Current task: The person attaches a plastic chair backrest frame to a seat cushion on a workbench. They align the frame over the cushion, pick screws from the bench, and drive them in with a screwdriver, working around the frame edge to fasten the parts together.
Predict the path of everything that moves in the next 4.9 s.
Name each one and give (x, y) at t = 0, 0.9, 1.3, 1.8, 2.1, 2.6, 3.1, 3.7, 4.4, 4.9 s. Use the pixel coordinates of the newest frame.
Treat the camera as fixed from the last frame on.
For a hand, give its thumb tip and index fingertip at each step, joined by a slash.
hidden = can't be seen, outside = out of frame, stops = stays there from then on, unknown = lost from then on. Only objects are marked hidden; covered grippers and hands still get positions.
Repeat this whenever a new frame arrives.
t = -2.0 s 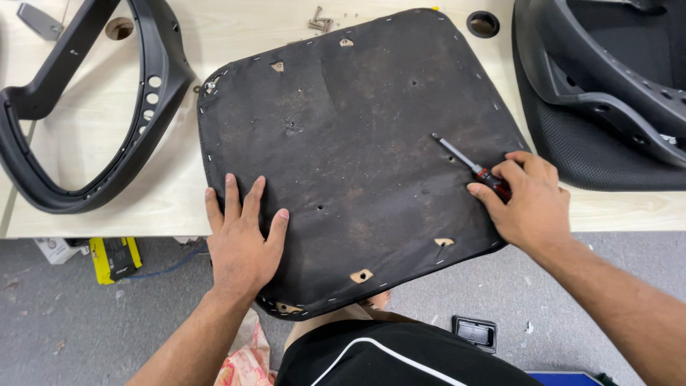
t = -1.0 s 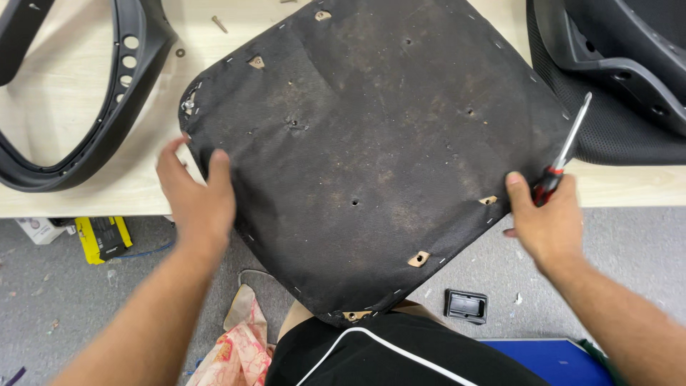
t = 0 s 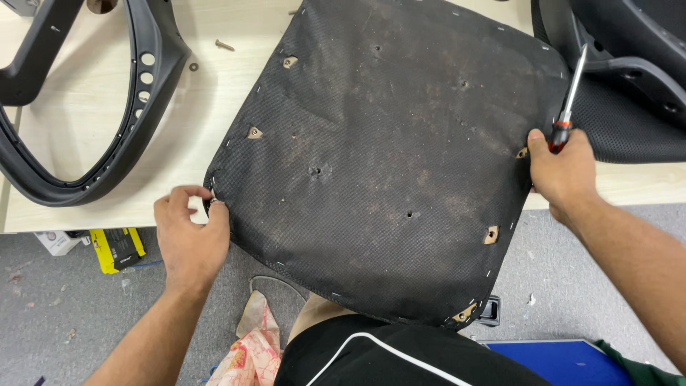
red and black screwdriver: (564, 120) (573, 88) (497, 111) (490, 151) (490, 138) (494, 48) (502, 51) (504, 73) (506, 95) (500, 106)
left hand: (215, 201)/(201, 187) (266, 283)/(245, 270) (275, 276)/(264, 267) (263, 280)/(253, 270) (272, 262)/(264, 255) (361, 234)/(346, 181) (366, 241)/(340, 188) (366, 240)/(336, 180) (359, 232)/(337, 183) (343, 210)/(326, 182)
right hand: (533, 134)/(545, 144) (535, 105)/(551, 116) (486, 123)/(507, 120) (484, 163)/(501, 148) (480, 157)/(504, 150) (519, 62)/(537, 48) (555, 37)/(554, 35) (508, 69)/(524, 62) (475, 96)/(509, 88) (460, 116)/(504, 103)

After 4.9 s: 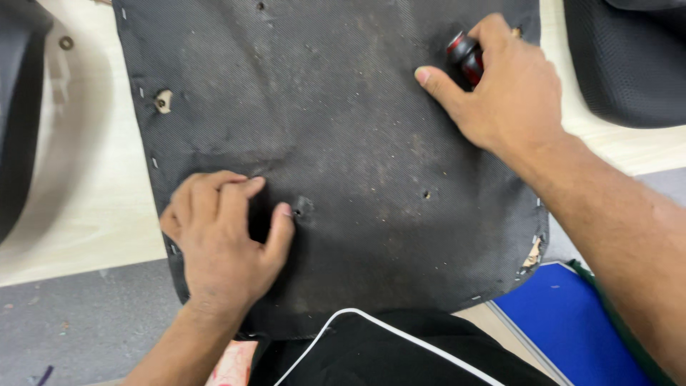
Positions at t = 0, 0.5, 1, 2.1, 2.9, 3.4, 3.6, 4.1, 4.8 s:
red and black screwdriver: (468, 60) (482, 151) (476, 150) (481, 170) (473, 173) (466, 167) stops
black plastic loop frame with holes: (13, 107) (13, 107) (13, 107) (13, 107) (13, 107) (13, 107) (13, 107) outside outside
left hand: (287, 211)/(259, 181) (284, 217)/(259, 193) (296, 224)/(260, 183) (321, 239)/(292, 191) (323, 247)/(299, 198) (157, 197)/(104, 152) (55, 159)/outside (47, 153)/(27, 159) (55, 149)/outside
right hand: (420, 77)/(474, 55) (435, 180)/(483, 153) (430, 190)/(479, 149) (434, 193)/(487, 174) (434, 187)/(483, 183) (424, 182)/(476, 181) (422, 177)/(476, 179) stops

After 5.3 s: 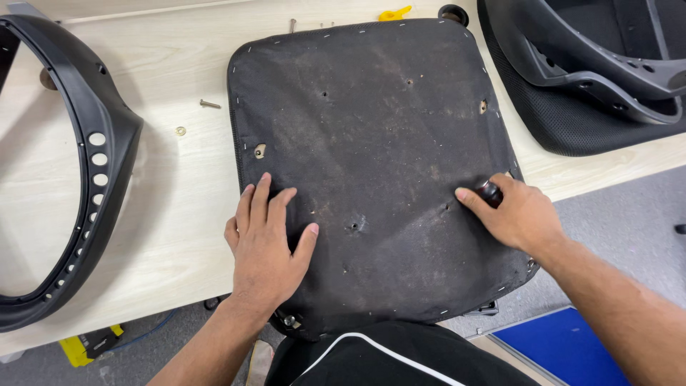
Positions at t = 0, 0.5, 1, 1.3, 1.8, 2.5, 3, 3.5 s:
black fabric seat cushion: (375, 169) (373, 169) (374, 170) (371, 171) (371, 171) (371, 171) (376, 185) (366, 186)
red and black screwdriver: (491, 194) (540, 175) (511, 134) (588, 48) (558, 55) (554, 126) (430, 244) (425, 247)
black plastic loop frame with holes: (595, 38) (595, 38) (595, 38) (595, 38) (580, 55) (547, 19) (413, 150) (393, 162)
left hand: (310, 229)/(285, 191) (343, 230)/(312, 192) (341, 231)/(313, 194) (343, 234)/(314, 196) (344, 233)/(315, 194) (333, 228)/(304, 192) (277, 240)/(227, 211) (256, 230)/(234, 208)
right hand: (461, 194)/(492, 202) (525, 149)/(527, 145) (510, 146)/(512, 120) (565, 68)/(589, 48) (549, 79)/(570, 58) (558, 130)/(529, 91) (443, 247)/(392, 214) (416, 265)/(382, 227)

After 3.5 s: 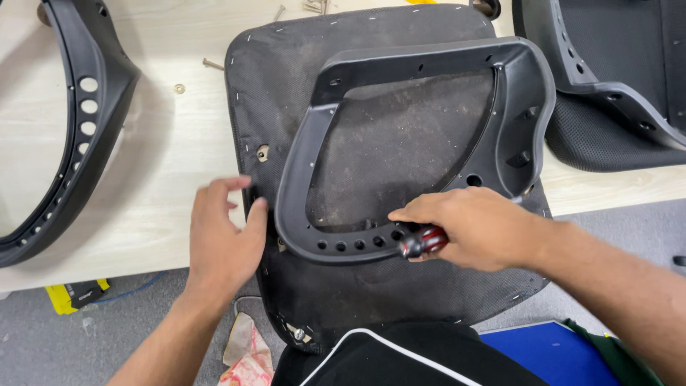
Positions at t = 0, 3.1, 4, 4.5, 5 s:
black fabric seat cushion: (381, 172) (388, 177) (400, 197) (385, 190) (292, 212)
red and black screwdriver: (431, 240) (597, 43) (593, 256) (572, 236) (518, 270)
black plastic loop frame with holes: (413, 150) (419, 170) stops
left hand: (265, 200)/(246, 175) (303, 26)/(290, 31) (278, 265)/(253, 230) (246, 305)/(255, 301) (94, 250)/(86, 272)
right hand: (420, 256)/(391, 215) (540, 74)/(560, 85) (547, 237)/(553, 238) (516, 218)/(505, 227) (472, 242)/(463, 249)

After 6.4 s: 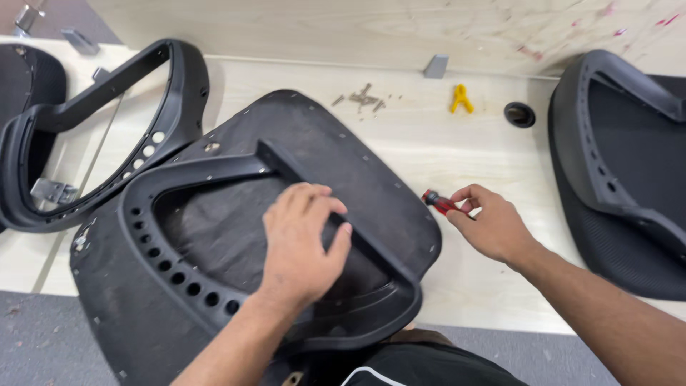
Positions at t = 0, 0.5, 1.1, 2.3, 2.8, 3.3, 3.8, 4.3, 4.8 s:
red and black screwdriver: (450, 208) (460, 205) (459, 238) stops
black plastic loop frame with holes: (263, 247) (269, 232) (244, 235) (244, 232) (239, 233) (248, 233) (244, 241) stops
bunch of metal screws: (363, 99) (363, 99) (359, 99) (407, 145) hidden hidden hidden (526, 235) (526, 235)
left hand: (342, 228)/(337, 208) (380, 219)/(367, 210) (363, 206)/(354, 188) (368, 190)/(352, 195) (367, 194)/(351, 198) (367, 193)/(352, 197) (363, 194)/(348, 194) (368, 195)/(353, 195) (372, 196)/(357, 195)
right hand: (451, 214)/(459, 203) (449, 211)/(458, 192) (363, 147)/(363, 115) (399, 148)/(412, 130) (388, 158)/(394, 153) (424, 158)/(427, 154) (478, 210)/(480, 209) (436, 173)/(440, 157) (454, 178)/(455, 181)

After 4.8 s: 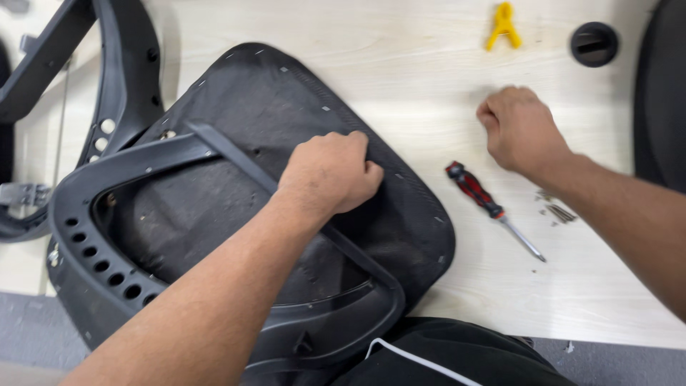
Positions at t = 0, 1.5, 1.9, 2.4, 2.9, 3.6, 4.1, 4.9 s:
red and black screwdriver: (493, 209) (545, 223) (565, 267) (587, 300) (521, 272) (512, 277) (484, 190) (524, 243)
black plastic loop frame with holes: (220, 241) (245, 260) (262, 229) (290, 233) (311, 243) (333, 226) (312, 247) (318, 255)
left hand: (369, 164)/(351, 161) (254, 344)/(230, 327) (194, 304)/(160, 292) (252, 309)/(221, 305) (249, 316)/(199, 317) (233, 189)/(221, 184) (222, 272)/(229, 268) (216, 290)/(229, 291)
right hand: (486, 116)/(486, 119) (538, 236)/(550, 215) (540, 269)/(554, 262) (543, 280)/(551, 290) (465, 244)/(482, 254) (463, 249)/(458, 250) (437, 172)/(437, 172) (472, 205)/(489, 224)

